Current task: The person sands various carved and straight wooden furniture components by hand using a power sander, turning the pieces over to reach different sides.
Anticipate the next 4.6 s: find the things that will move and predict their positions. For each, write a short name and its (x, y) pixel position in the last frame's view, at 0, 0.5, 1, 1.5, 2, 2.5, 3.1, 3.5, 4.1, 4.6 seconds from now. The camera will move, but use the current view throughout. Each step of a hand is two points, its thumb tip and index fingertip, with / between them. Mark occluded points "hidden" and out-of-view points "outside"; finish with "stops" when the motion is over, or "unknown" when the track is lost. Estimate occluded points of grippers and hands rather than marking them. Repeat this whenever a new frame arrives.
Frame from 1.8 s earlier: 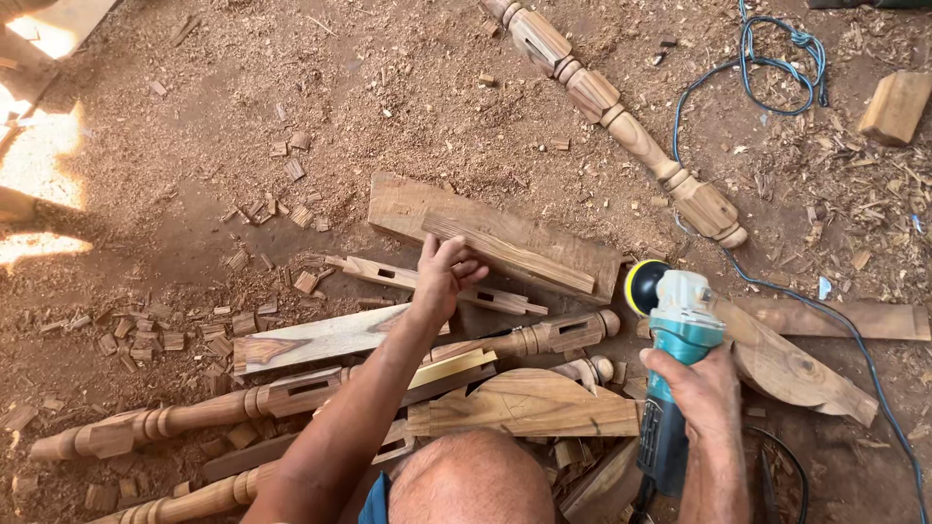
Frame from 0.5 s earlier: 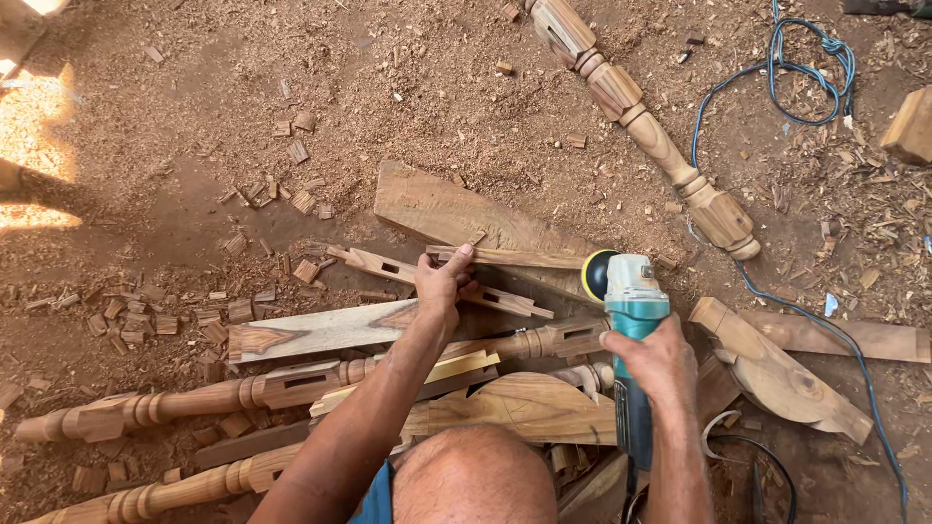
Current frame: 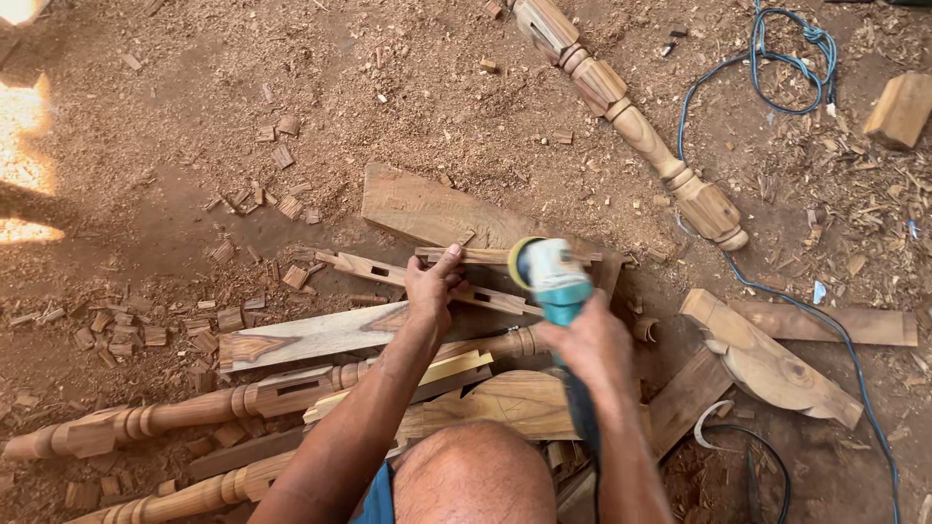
teal power sander: (565, 306) (604, 309) (608, 312) (679, 360) (668, 349) (657, 352) (649, 353) (599, 310) (523, 287) (534, 288)
brown wooden slat: (499, 258) (508, 257) (502, 254) (384, 262) (288, 278) stops
wooden slat with pale yellow edge: (431, 371) (431, 371) (431, 371) (431, 371) (431, 371) (401, 363) (512, 250) (522, 248) (553, 250) (551, 246)
left hand: (455, 249)/(439, 256) (448, 247)/(445, 255) (439, 245)/(435, 254) (304, 243)/(313, 254) (351, 330)/(349, 322) (382, 380)/(377, 365) (495, 263)/(504, 236) (454, 263)/(458, 233) (463, 266)/(454, 249) (460, 265)/(455, 247)
right hand: (540, 333)/(583, 304) (574, 329)/(618, 303) (576, 333)/(617, 305) (647, 362)/(666, 335) (638, 353)/(657, 327) (626, 360)/(645, 329) (621, 361)/(640, 331) (571, 330)/(603, 300) (504, 316)/(544, 284) (509, 319)/(552, 288)

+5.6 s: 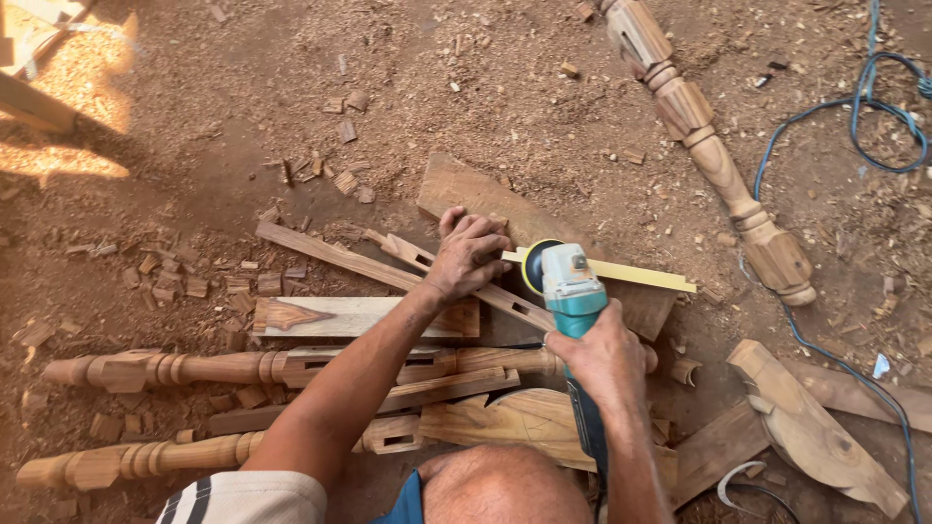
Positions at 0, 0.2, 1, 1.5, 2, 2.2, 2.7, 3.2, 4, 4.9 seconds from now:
teal power sander: (577, 311) (612, 323) (610, 319) (719, 354) (728, 357) (771, 390) (711, 376) (702, 371) (590, 318) (586, 321)
wooden slat with pale yellow edge: (601, 269) (627, 275) (557, 263) (589, 268) (588, 265) (588, 245) (549, 235) (573, 250) (531, 256) (602, 271)
left hand: (508, 272)/(508, 251) (506, 268)/(507, 249) (505, 266)/(505, 248) (503, 266)/(505, 246) (506, 263)/(506, 243) (502, 247)/(496, 244) (466, 223)/(466, 238) (489, 255)/(503, 224) (506, 268)/(511, 242) (503, 267)/(509, 239)
right hand: (556, 338)/(602, 312) (584, 347)/(628, 324) (589, 344)/(633, 324) (679, 366)/(706, 342) (692, 369)/(722, 348) (725, 392)/(742, 375) (675, 387)/(692, 363) (664, 382)/(683, 349) (564, 343)/(608, 318) (563, 348)/(611, 324)

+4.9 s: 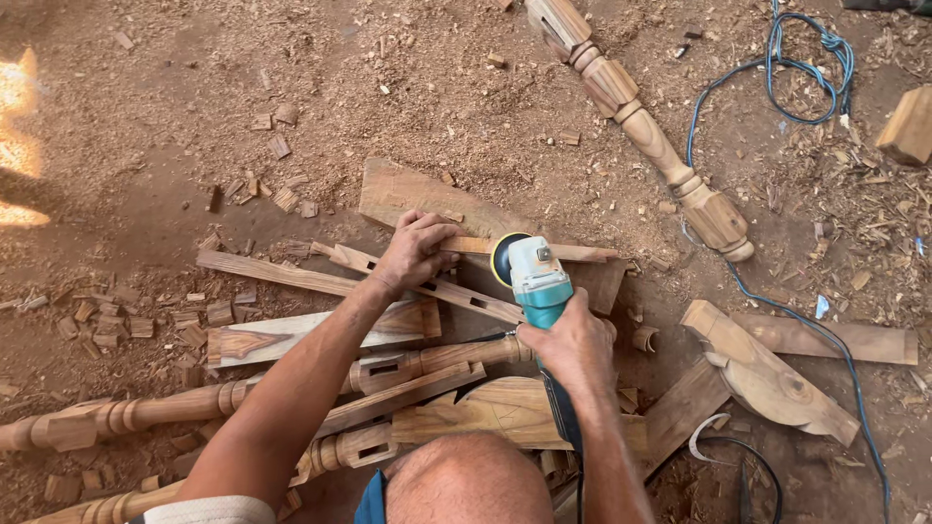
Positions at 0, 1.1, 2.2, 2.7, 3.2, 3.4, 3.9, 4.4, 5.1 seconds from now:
teal power sander: (543, 303) (643, 320) (672, 341) (576, 309) (620, 327) (640, 327) (602, 325) (561, 312) (583, 311)
wooden slat with pale yellow edge: (553, 252) (528, 250) (533, 250) (511, 257) (523, 257) (527, 259) (524, 257) (503, 253) (516, 255)
right hand: (524, 333)/(568, 303) (603, 334)/(637, 308) (639, 353)/(656, 334) (549, 332)/(589, 312) (584, 344)/(632, 325) (603, 342)/(648, 325) (570, 347)/(619, 329) (541, 338)/(582, 317) (557, 335)/(598, 313)

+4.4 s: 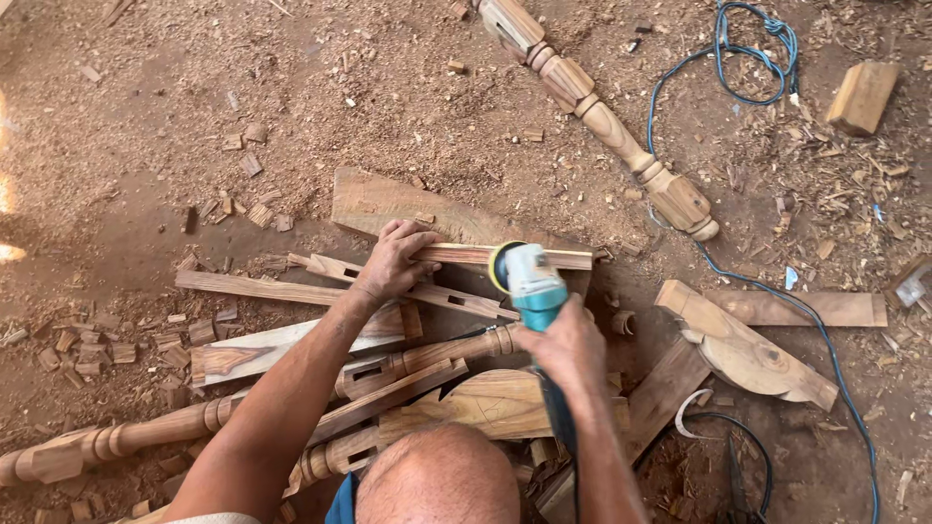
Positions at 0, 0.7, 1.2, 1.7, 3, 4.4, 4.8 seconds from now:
teal power sander: (540, 307) (561, 305) (644, 323) (688, 352) (578, 302) (631, 328) (528, 299)
wooden slat with pale yellow edge: (481, 255) (494, 255) (502, 257) (522, 268) (509, 253) (518, 258) (474, 252)
left hand: (436, 268)/(438, 237) (436, 267)/(440, 236) (440, 277)/(444, 241) (531, 236)/(506, 203) (457, 265)/(457, 236) (447, 266)/(449, 236) (448, 265)/(447, 234)
right hand: (522, 334)/(561, 311) (537, 330)/(577, 305) (614, 340)/(638, 312) (654, 356)/(671, 335) (551, 326)/(590, 304) (597, 339)/(632, 323) (512, 328)/(556, 298)

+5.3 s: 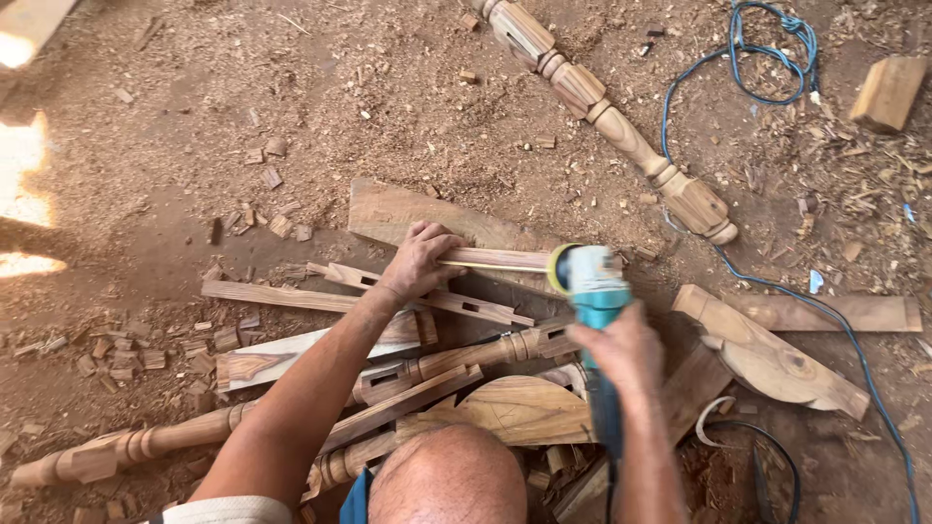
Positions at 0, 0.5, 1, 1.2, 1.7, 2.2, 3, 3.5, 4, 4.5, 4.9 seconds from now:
teal power sander: (600, 311) (598, 314) (695, 350) (649, 323) (534, 299) (681, 322) (664, 338) (614, 331) (591, 323) (545, 316) (630, 322)
wooden slat with pale yellow edge: (521, 261) (524, 259) (528, 251) (527, 250) (550, 251) (528, 254) (536, 269) (527, 266) (521, 266) (487, 264) (528, 267)
right hand: (570, 325)/(613, 306) (567, 334)/(617, 310) (664, 356)/(678, 338) (620, 340)/(639, 318) (523, 323)/(565, 295) (646, 335)/(667, 314) (631, 353)/(647, 325) (586, 350)/(632, 325) (560, 347)/(605, 325) (526, 344)/(577, 313) (589, 341)/(634, 319)

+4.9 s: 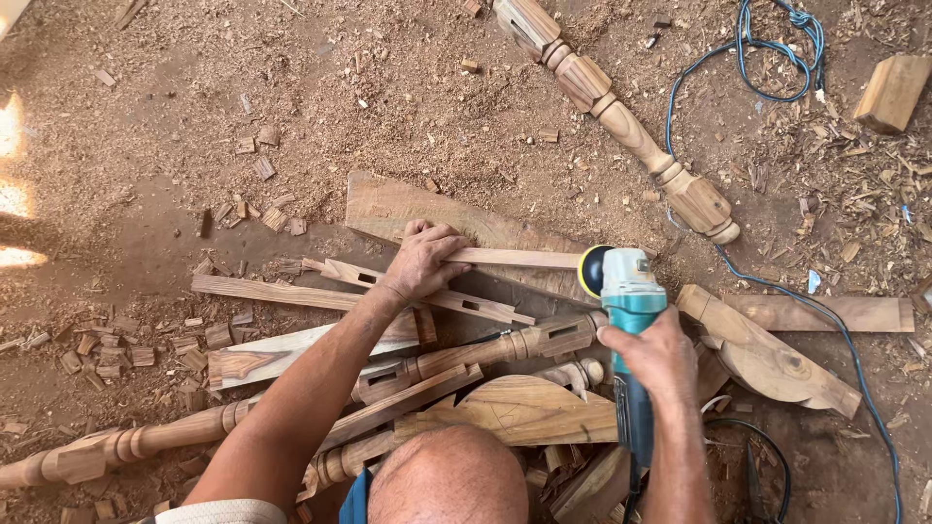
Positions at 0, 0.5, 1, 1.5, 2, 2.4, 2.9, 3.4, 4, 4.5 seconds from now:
teal power sander: (633, 313) (571, 306) (546, 305) (637, 315) (590, 313) (609, 318) (604, 314) (524, 304) (595, 313) (564, 314)
wooden slat with pale yellow edge: (530, 258) (506, 256) (484, 258) (526, 259) (522, 256) (526, 256) (521, 258) (546, 262) (511, 261) (497, 260)
left hand: (468, 270)/(467, 243) (468, 271)/(468, 245) (466, 272)/(466, 247) (465, 271)/(465, 247) (465, 269)/(464, 244) (463, 270)/(463, 244) (461, 270)/(462, 247) (457, 274)/(457, 249) (447, 272)/(455, 219) (445, 271)/(453, 241)
right hand: (593, 332)/(636, 309) (546, 332)/(592, 304) (526, 335)/(571, 303) (598, 331)/(635, 309) (562, 336)/(608, 315) (572, 340)/(620, 314) (568, 335)/(616, 311) (509, 333)/(553, 304) (565, 334)/(613, 306) (538, 342)/(581, 309)

